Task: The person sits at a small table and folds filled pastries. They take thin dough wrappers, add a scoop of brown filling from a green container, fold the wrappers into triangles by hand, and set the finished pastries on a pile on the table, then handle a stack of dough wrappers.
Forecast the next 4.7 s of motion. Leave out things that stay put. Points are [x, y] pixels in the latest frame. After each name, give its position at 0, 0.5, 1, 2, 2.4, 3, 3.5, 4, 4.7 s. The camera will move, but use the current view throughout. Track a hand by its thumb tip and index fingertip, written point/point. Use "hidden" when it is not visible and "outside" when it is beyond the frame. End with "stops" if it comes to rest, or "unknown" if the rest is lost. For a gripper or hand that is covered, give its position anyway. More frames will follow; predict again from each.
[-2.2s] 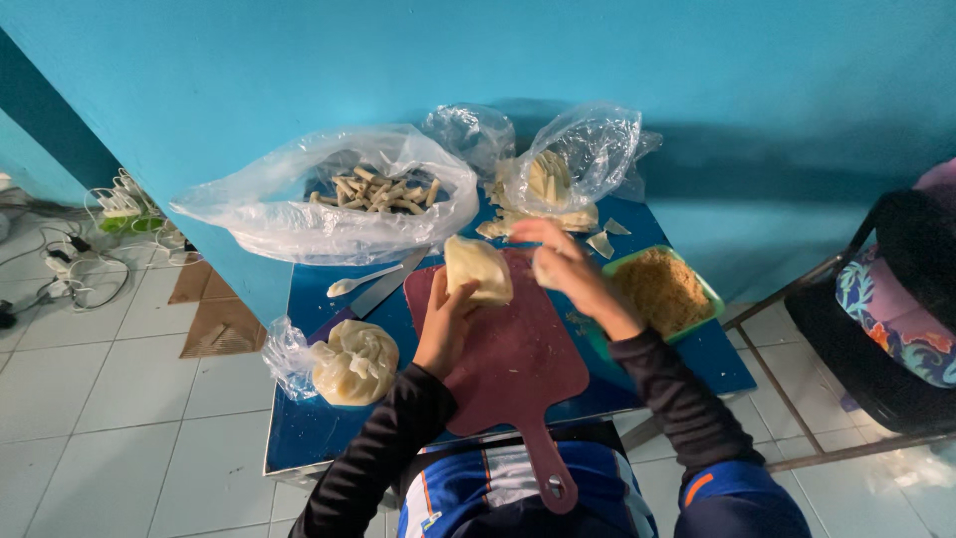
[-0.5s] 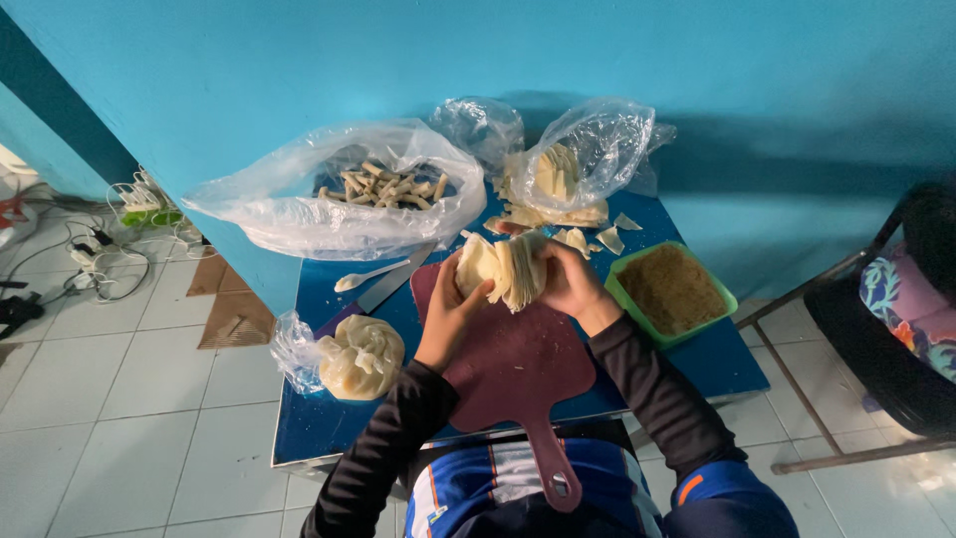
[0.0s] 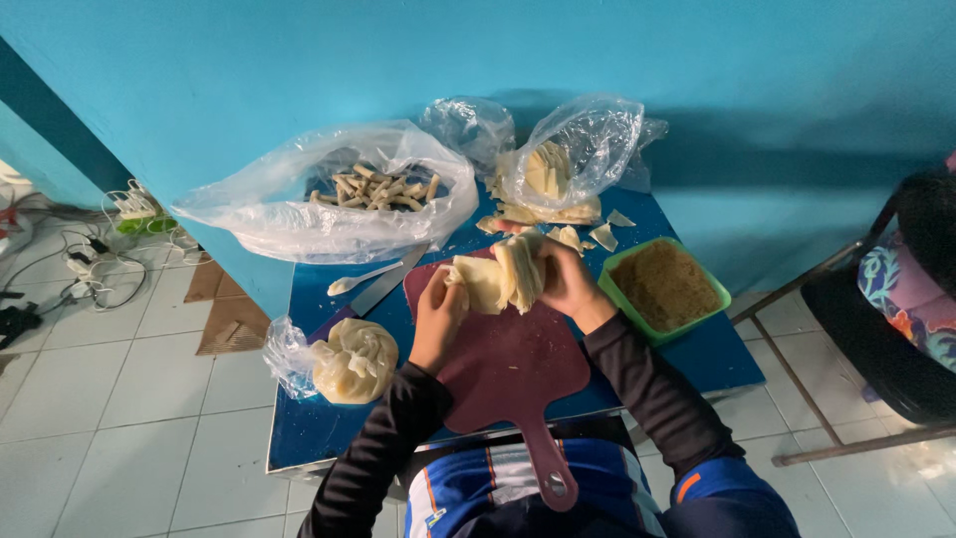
stack of dough wrappers: [500, 275] [529, 258] [486, 277] [480, 289] [485, 294] [515, 263] [517, 274] stops
single thin dough wrapper: hidden hidden hidden hidden hidden [474, 306] [480, 308] [490, 309] [495, 300]
left hand: [461, 284]/[468, 273] [448, 270]/[451, 263] [452, 273]/[466, 271] [456, 283]/[463, 257] [465, 303]/[476, 267] [462, 277]/[478, 258] [461, 311]/[477, 252] [475, 313]/[482, 248] [500, 298]/[489, 273]
right hand: [534, 246]/[501, 224] [550, 233]/[526, 210] [518, 268]/[489, 225] [503, 288]/[475, 240] [517, 284]/[475, 252] [539, 251]/[518, 220] [541, 250]/[509, 232] [544, 244]/[511, 226] [545, 243]/[504, 228]

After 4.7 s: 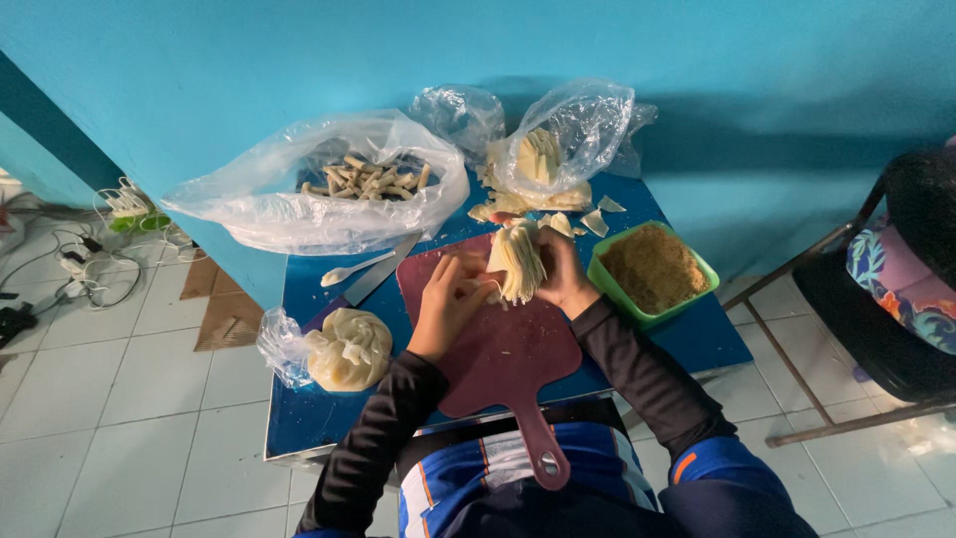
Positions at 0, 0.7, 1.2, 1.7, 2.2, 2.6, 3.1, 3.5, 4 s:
stack of dough wrappers: [517, 262] [527, 234] [524, 231] [526, 226] [529, 226] [525, 227] [435, 246] [469, 277] [462, 272]
single thin dough wrapper: [487, 287] [478, 283] [480, 285] [502, 259] [500, 258] [491, 256] [491, 256] [501, 252] [508, 255]
left hand: [493, 286]/[482, 262] [466, 280]/[464, 262] [471, 266]/[455, 258] [485, 238]/[483, 227] [484, 237]/[480, 236] [467, 242]/[465, 241] [427, 239]/[432, 231] [458, 252]/[461, 250] [446, 250]/[475, 255]
right hand: [537, 230]/[496, 217] [556, 216]/[531, 195] [553, 214]/[532, 191] [560, 211]/[538, 187] [560, 209]/[538, 185] [553, 213]/[535, 186] [497, 220]/[496, 202] [520, 256]/[528, 247] [524, 251]/[528, 235]

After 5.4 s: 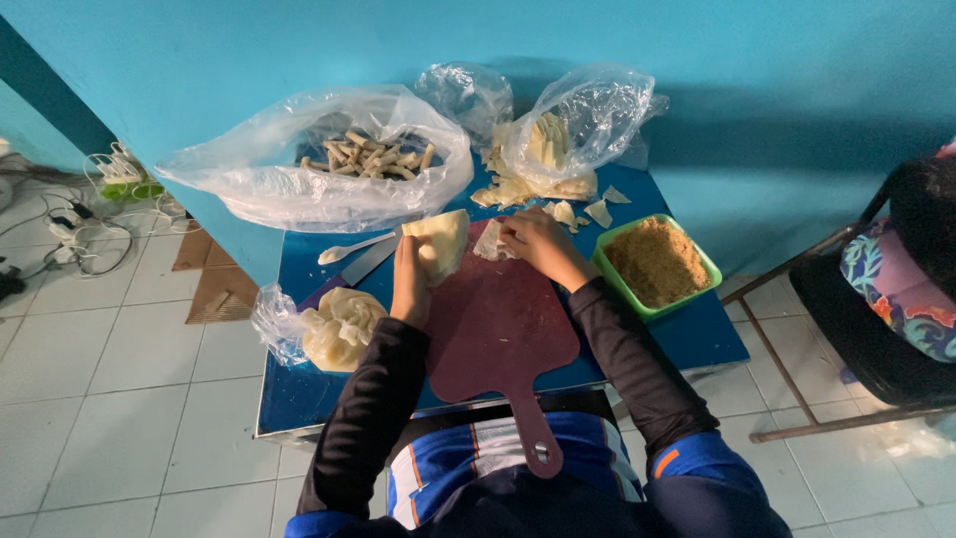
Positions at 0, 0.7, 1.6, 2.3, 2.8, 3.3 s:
stack of dough wrappers: [438, 244] [442, 245] [467, 255] [469, 254] [468, 257] [438, 244]
single thin dough wrapper: [493, 242] [495, 245] hidden hidden hidden [510, 257]
left hand: [409, 236]/[429, 234] [412, 234]/[432, 232] [449, 246]/[465, 229] [476, 253]/[472, 229] [474, 254]/[469, 235] [434, 236]/[430, 224]
right hand: [501, 240]/[506, 232] [508, 250]/[511, 246] [486, 239]/[482, 221] [489, 238]/[490, 233] [486, 246]/[479, 237] [511, 235]/[508, 231]

